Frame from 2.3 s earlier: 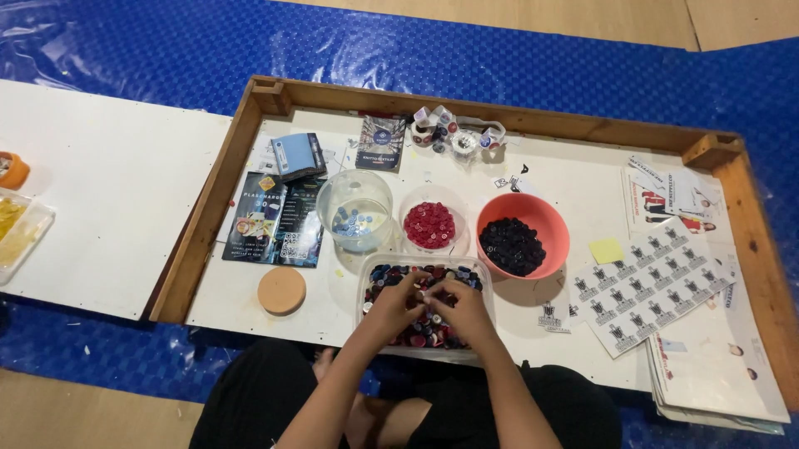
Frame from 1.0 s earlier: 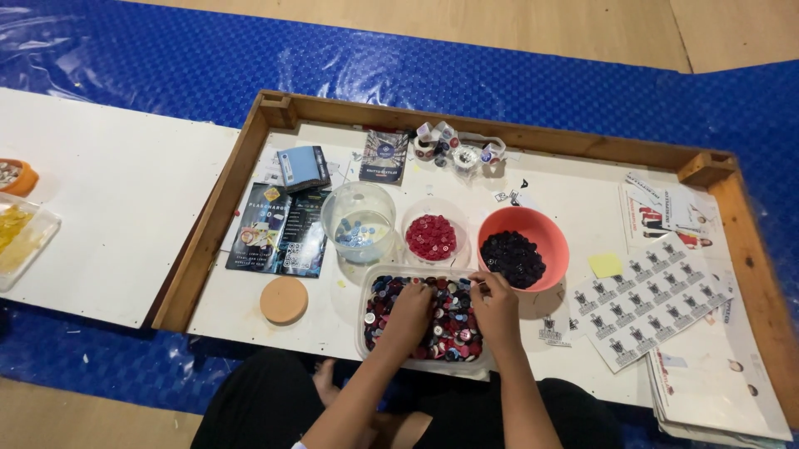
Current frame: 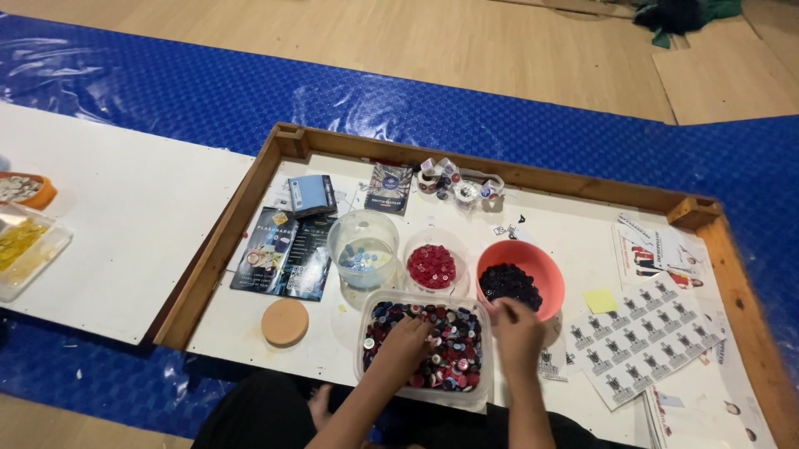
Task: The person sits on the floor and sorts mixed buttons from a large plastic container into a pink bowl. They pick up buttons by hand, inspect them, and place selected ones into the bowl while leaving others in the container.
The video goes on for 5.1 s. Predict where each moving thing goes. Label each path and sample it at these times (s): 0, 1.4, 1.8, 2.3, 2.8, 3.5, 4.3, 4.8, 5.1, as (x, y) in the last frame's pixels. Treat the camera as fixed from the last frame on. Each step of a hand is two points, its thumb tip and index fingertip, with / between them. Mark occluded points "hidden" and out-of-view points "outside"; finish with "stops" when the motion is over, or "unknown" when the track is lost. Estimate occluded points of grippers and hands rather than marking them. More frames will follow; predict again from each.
left hand: (428, 344)/(433, 331) (424, 373)/(433, 351) (416, 347)/(410, 338) (418, 346)/(413, 338) (419, 345)/(412, 338) (428, 351)/(414, 356) (423, 356)/(413, 352) (421, 358)/(414, 346) (412, 348)/(409, 340)
right hand: (500, 308)/(501, 301) (469, 318)/(466, 314) (438, 339)/(438, 340) (432, 332)/(432, 322) (431, 335)/(431, 333) (486, 315)/(485, 305) (433, 335)/(434, 335) (433, 331)/(435, 333) (497, 309)/(498, 306)

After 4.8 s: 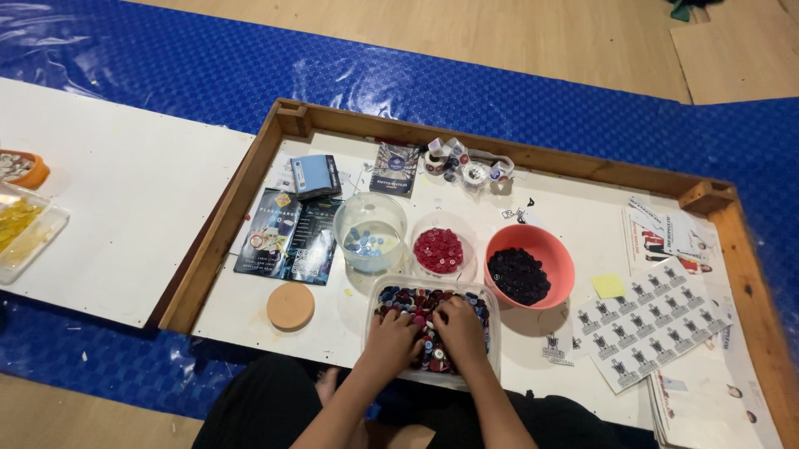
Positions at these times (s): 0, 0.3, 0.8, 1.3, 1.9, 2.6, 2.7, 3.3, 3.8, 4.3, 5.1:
left hand: (423, 340)/(416, 328) (414, 331)/(411, 322) (439, 355)/(438, 330) (441, 361)/(440, 352) (425, 327)/(428, 323) (428, 322)/(430, 319) (425, 323)/(426, 322) (423, 315)/(425, 310) (419, 313)/(424, 305) (426, 315)/(430, 303) (415, 320)/(418, 319)
right hand: (435, 313)/(437, 315) (501, 292)/(503, 289) (451, 316)/(448, 310) (440, 322)/(441, 314) (440, 320)/(440, 317) (439, 329)/(445, 321) (440, 331)/(444, 323) (451, 315)/(450, 310) (433, 318)/(432, 314) (451, 313)/(447, 307) (435, 333)/(437, 320)

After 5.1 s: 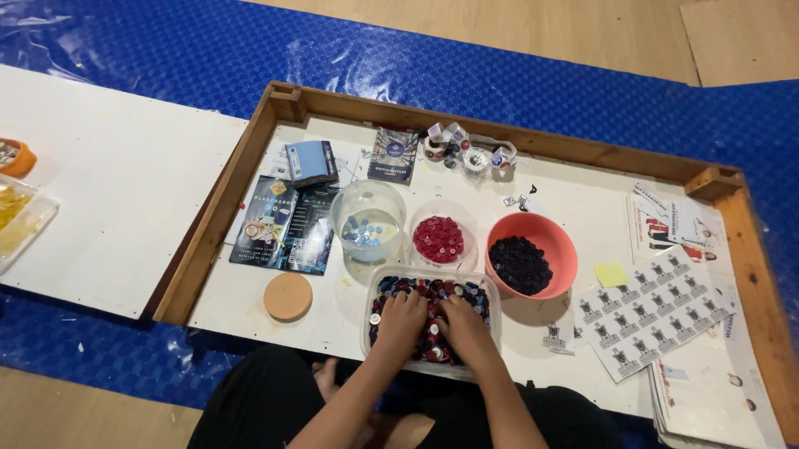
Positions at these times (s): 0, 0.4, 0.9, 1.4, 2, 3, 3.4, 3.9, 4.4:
small dark button: hidden (461, 297) (509, 277) hidden hidden hidden hidden hidden hidden
small dark button: hidden hidden hidden hidden hidden hidden hidden (451, 300) (513, 276)
left hand: (417, 310)/(420, 309) (423, 313)/(420, 310) (441, 333)/(438, 306) (436, 345)/(425, 330) (410, 339)/(410, 309) (411, 332)/(413, 303) (426, 307)/(425, 304) (434, 311)/(435, 303) (468, 348)/(471, 324)
right hand: (437, 323)/(439, 309) (461, 306)/(457, 302) (504, 285)/(505, 279) (456, 309)/(452, 305) (444, 314)/(446, 309) (528, 282)/(529, 282) (444, 304)/(444, 290) (449, 304)/(448, 295) (517, 285)/(511, 277)

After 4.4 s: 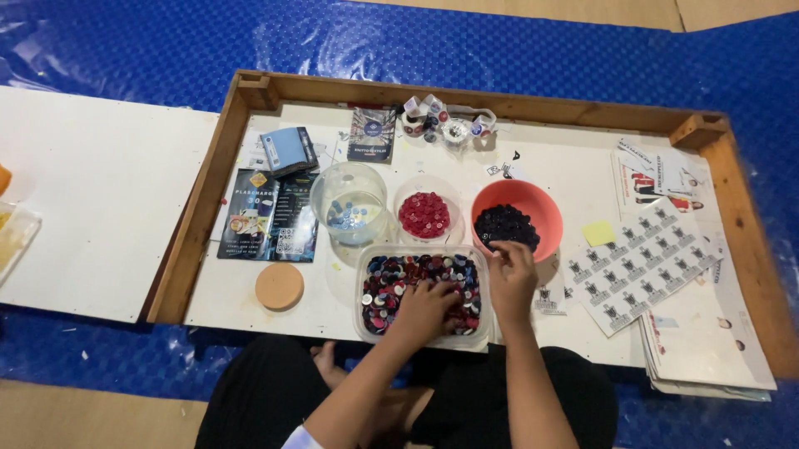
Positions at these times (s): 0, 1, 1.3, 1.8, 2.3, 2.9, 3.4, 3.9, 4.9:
small dark button: hidden hidden (438, 282) (501, 245) hidden hidden hidden hidden hidden
left hand: (455, 323)/(457, 299) (410, 307)/(411, 287) (414, 309)/(409, 290) (420, 297)/(417, 285) (422, 287)/(421, 283) (411, 288)/(415, 279) (416, 280)/(412, 279) (421, 281)/(417, 266) (412, 283)/(408, 280)
right hand: (497, 256)/(489, 249) (443, 296)/(439, 288) (435, 293)/(437, 288) (500, 252)/(496, 245) (448, 264)/(448, 257) (510, 237)/(510, 228) (422, 275)/(416, 270) (456, 257)/(453, 252) (429, 290)/(429, 279)

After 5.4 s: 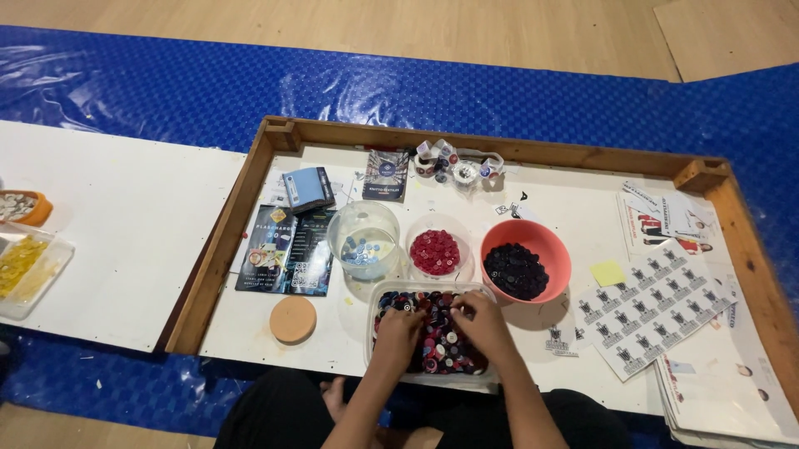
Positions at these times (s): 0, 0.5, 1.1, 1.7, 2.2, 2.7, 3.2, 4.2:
small dark button: (454, 308) (478, 293) hidden hidden hidden hidden hidden hidden
left hand: (419, 325)/(425, 310) (425, 324)/(429, 317) (429, 322)/(426, 297) (426, 336)/(432, 321) (412, 341)/(413, 328) (414, 351)/(413, 324) (427, 350)/(423, 330) (416, 331)/(419, 324)
right hand: (452, 310)/(451, 309) (474, 301)/(474, 293) (435, 321)/(432, 315) (472, 307)/(469, 295) (435, 344)/(444, 347) (432, 329)/(435, 329) (474, 278)/(472, 260) (455, 318)/(449, 313)

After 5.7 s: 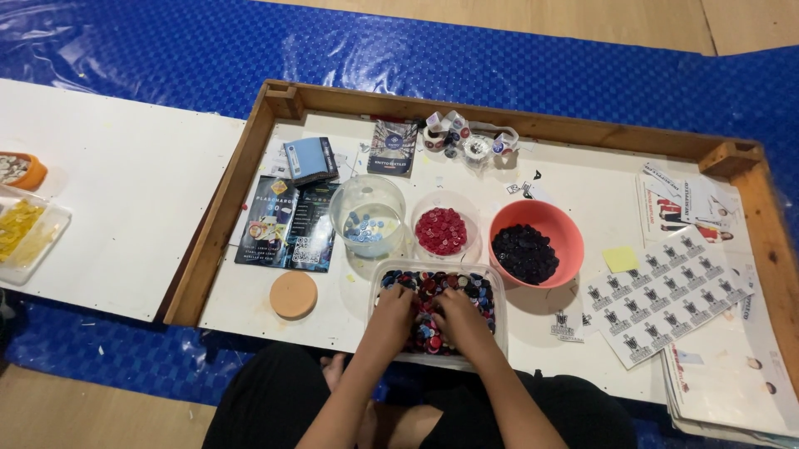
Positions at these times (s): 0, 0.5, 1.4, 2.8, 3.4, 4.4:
small red button: hidden hidden (426, 304) (443, 209) hidden hidden
left hand: (408, 313)/(413, 302) (413, 305)/(416, 301) (430, 309)/(431, 308) (429, 232)/(444, 207) (426, 330)/(426, 322) (432, 313)/(406, 277)
right hand: (435, 318)/(434, 308) (434, 314)/(437, 309) (453, 272)/(454, 271) (444, 290)/(438, 289) (451, 328)/(446, 317) (450, 297)/(461, 271)

